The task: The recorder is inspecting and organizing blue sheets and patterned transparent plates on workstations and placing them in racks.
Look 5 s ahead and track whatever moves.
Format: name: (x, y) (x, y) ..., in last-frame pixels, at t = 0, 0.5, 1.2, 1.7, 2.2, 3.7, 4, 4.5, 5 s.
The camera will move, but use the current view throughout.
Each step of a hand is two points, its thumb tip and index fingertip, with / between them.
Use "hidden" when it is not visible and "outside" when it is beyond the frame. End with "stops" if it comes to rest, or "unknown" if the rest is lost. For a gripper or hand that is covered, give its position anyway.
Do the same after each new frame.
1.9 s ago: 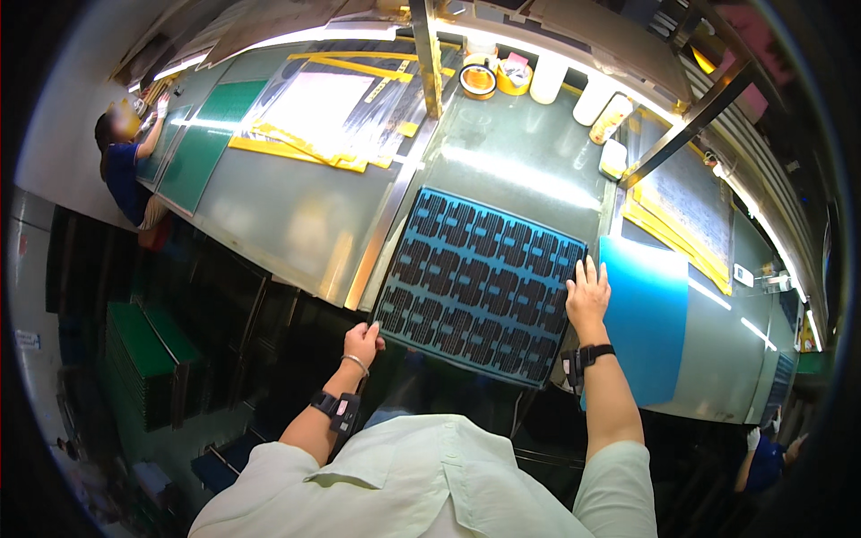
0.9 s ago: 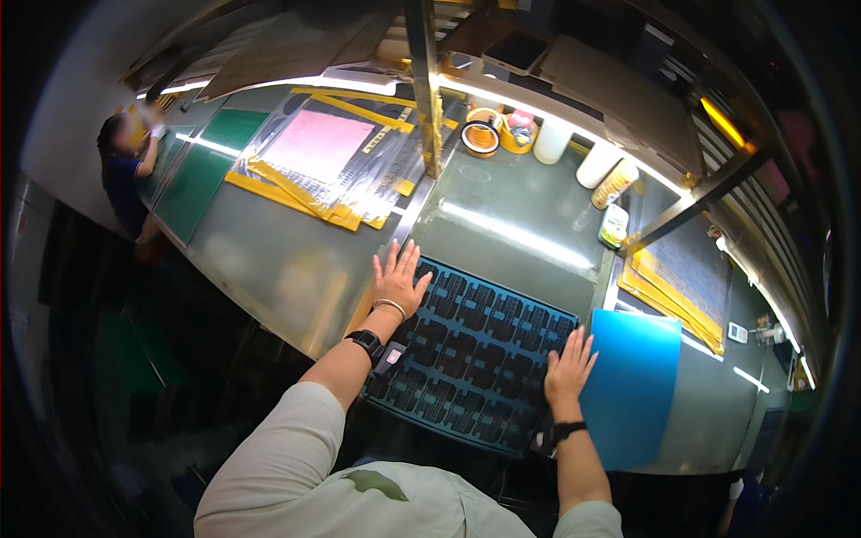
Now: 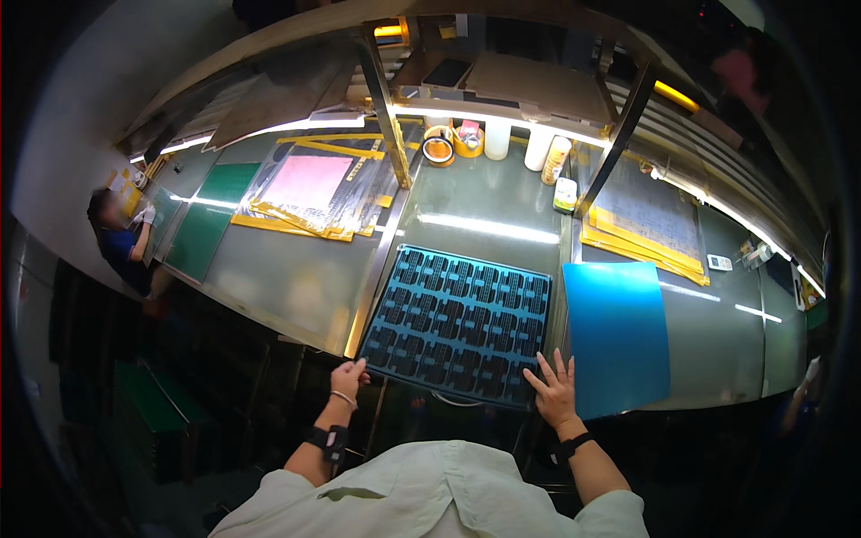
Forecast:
blue panel: (460, 324) (472, 339) (466, 329) stops
blue panel: (618, 334) (618, 334) (628, 354) (588, 366) (595, 363) (615, 353) stops
transparent film with black grid pattern: hidden hidden hidden (591, 369) (598, 365) (468, 331) (466, 335) (468, 328) (469, 328)
left hand: (361, 358)/(360, 371) (439, 375)/(426, 331) (449, 366)/(431, 323) (550, 354)/(568, 369) (556, 364)/(574, 378) (388, 350)/(384, 346) (381, 361)/(377, 359) stops
right hand: (543, 387)/(531, 371) (576, 314)/(582, 323) (634, 421)/(635, 412) (599, 444)/(608, 422) (538, 447)/(547, 443) (538, 406)/(539, 403) (531, 416)/(535, 416) stops

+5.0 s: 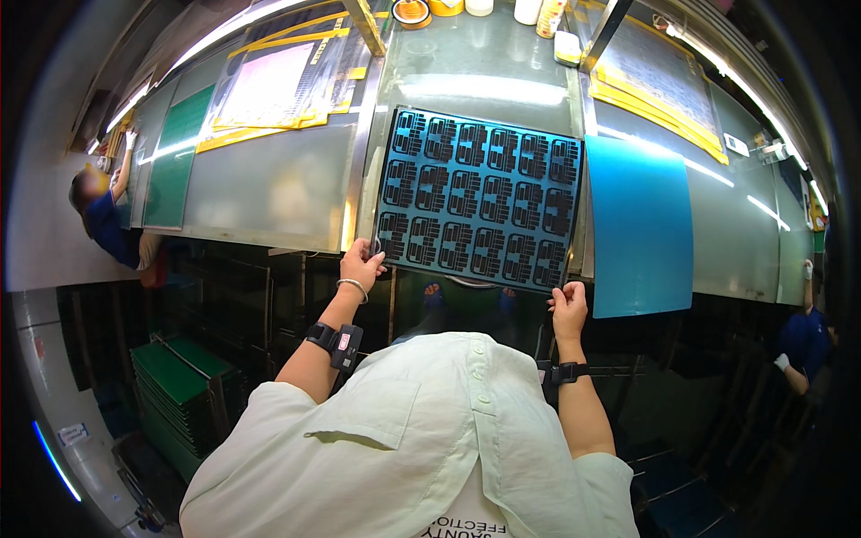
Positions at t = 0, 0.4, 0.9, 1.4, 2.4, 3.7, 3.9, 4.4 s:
blue panel: (482, 198) (482, 198) (482, 198) (482, 198) (466, 185) stops
transparent film with black grid pattern: (482, 198) (479, 196) (480, 195) (477, 190) (467, 186) stops
left hand: (381, 254)/(376, 250) (378, 253)/(374, 249) (379, 252)/(376, 246) (379, 250)/(372, 249) (380, 250)/(385, 263) (418, 140)/(403, 119) (419, 137)/(402, 115) (406, 223)/(375, 193)
right hand: (557, 289)/(563, 291) (558, 288)/(564, 291) (559, 284)/(565, 287) (560, 276)/(567, 278) (561, 277)/(577, 256) (561, 163)/(571, 138) (558, 189)/(573, 161) (570, 294)/(564, 293)

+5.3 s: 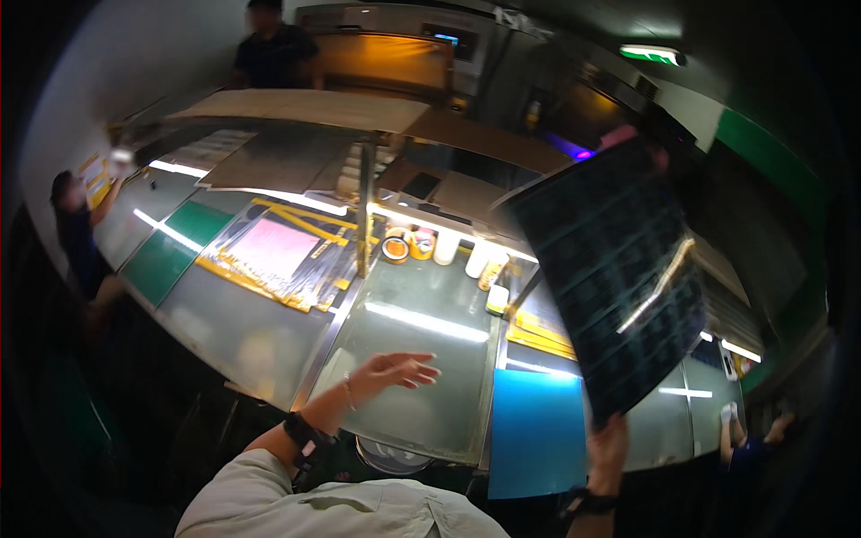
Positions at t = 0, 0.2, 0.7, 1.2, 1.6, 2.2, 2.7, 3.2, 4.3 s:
blue panel: (612, 276) (677, 226) hidden hidden hidden hidden hidden hidden hidden
transparent film with black grid pattern: (612, 276) (677, 226) hidden hidden hidden hidden hidden hidden hidden
blue panel: (538, 430) (538, 430) (538, 430) (538, 430) (539, 432) (347, 411) (201, 461) (230, 438) (237, 427)
left hand: (409, 370)/(428, 361) (403, 430)/(408, 427) (362, 451)/(365, 453) (473, 461)/(468, 459) (438, 454)/(430, 466) (312, 459)/(319, 450) (213, 478)/(211, 479) (252, 451)/(248, 454) (270, 446)/(264, 448)
right hand: (614, 415)/(613, 401) (673, 319)/(670, 308) (632, 346)/(627, 350) (550, 472)/(563, 455) (561, 493)/(557, 491) (478, 433)/(474, 426) (421, 361)/(417, 338) (437, 394)/(423, 353) (427, 396)/(421, 356)

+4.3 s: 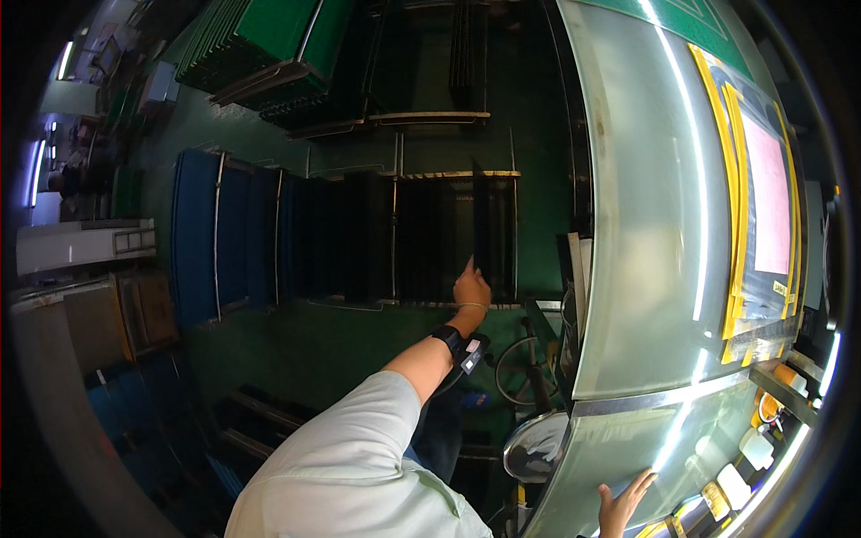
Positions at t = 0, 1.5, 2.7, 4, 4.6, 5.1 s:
large blue panel: hidden hidden hidden (344, 480) outside outside
left hand: (478, 270)/(469, 257) (561, 437)/(602, 395) (554, 504)/(580, 521) (596, 483)/(625, 477) (537, 511)/(538, 522) (596, 506)/(577, 497)
right hand: (602, 487)/(650, 469) outside (451, 522)/(451, 518) (338, 467)/(333, 463) outside outside

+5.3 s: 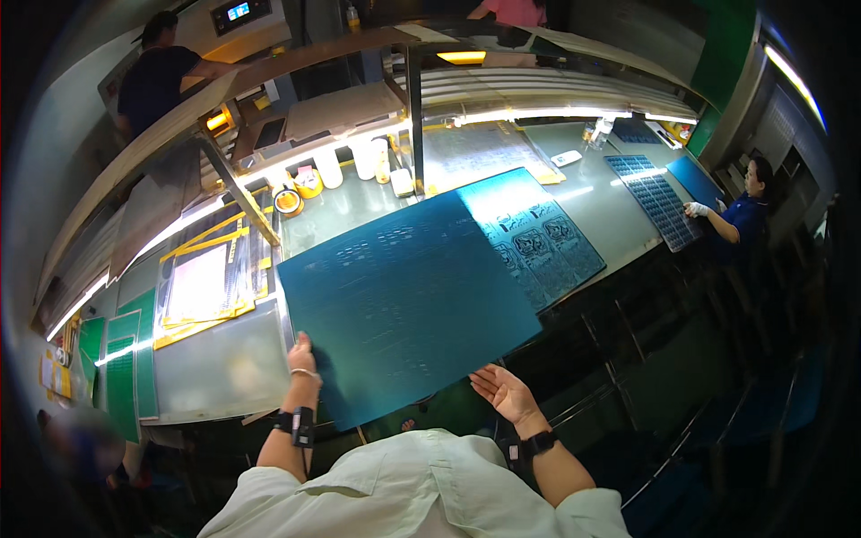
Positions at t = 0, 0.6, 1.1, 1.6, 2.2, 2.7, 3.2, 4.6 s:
transparent film with circuit pattern: (531, 239) (531, 239) (531, 239) (531, 239) (529, 253) (560, 194) (507, 281) (375, 318)
large blue panel: (404, 309) (372, 319) (384, 312) stops
left hand: (300, 331)/(313, 340) (276, 331)/(268, 337) (446, 321)/(446, 292) (473, 334)/(473, 302) (491, 325)/(480, 296) (528, 332)/(514, 294) (427, 290)/(449, 289) (294, 322)/(297, 320)
right hand: (496, 370)/(486, 366) (507, 345)/(520, 311) (487, 357)/(488, 326) (483, 357)/(487, 335) (546, 310)/(544, 310) (606, 229)/(601, 230) (621, 298)/(620, 296) (490, 362)/(497, 363)

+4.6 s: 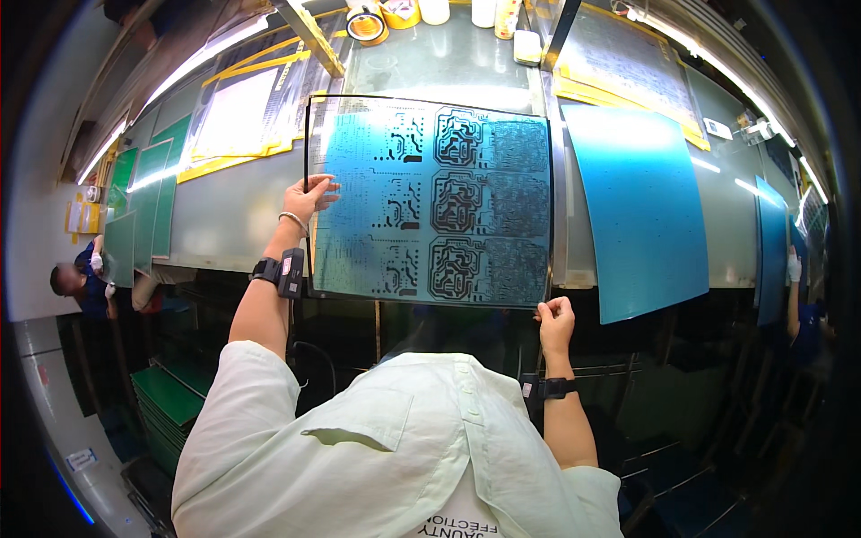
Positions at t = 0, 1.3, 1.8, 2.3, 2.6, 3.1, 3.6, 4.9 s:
transparent film with circuit pattern: (430, 202) (446, 214) (446, 208) (446, 208) (446, 208) (446, 208) (446, 208) hidden
large blue panel: (433, 208) (433, 208) (433, 208) (433, 208) (433, 208) (433, 208) (433, 208) (383, 150)
left hand: (326, 180)/(331, 177) (350, 148)/(350, 129) (353, 149)/(344, 131) (357, 151)/(344, 132) (367, 147)/(344, 129) (369, 288)/(339, 260) (337, 274)/(336, 283) (226, 167)/(232, 139)
right hand: (540, 304)/(547, 308) (569, 317)/(576, 318) (556, 278)/(562, 243) (545, 150)/(556, 126) (556, 183)/(572, 154) (554, 323)/(575, 292) (566, 289)/(569, 256) (537, 121)/(530, 121)

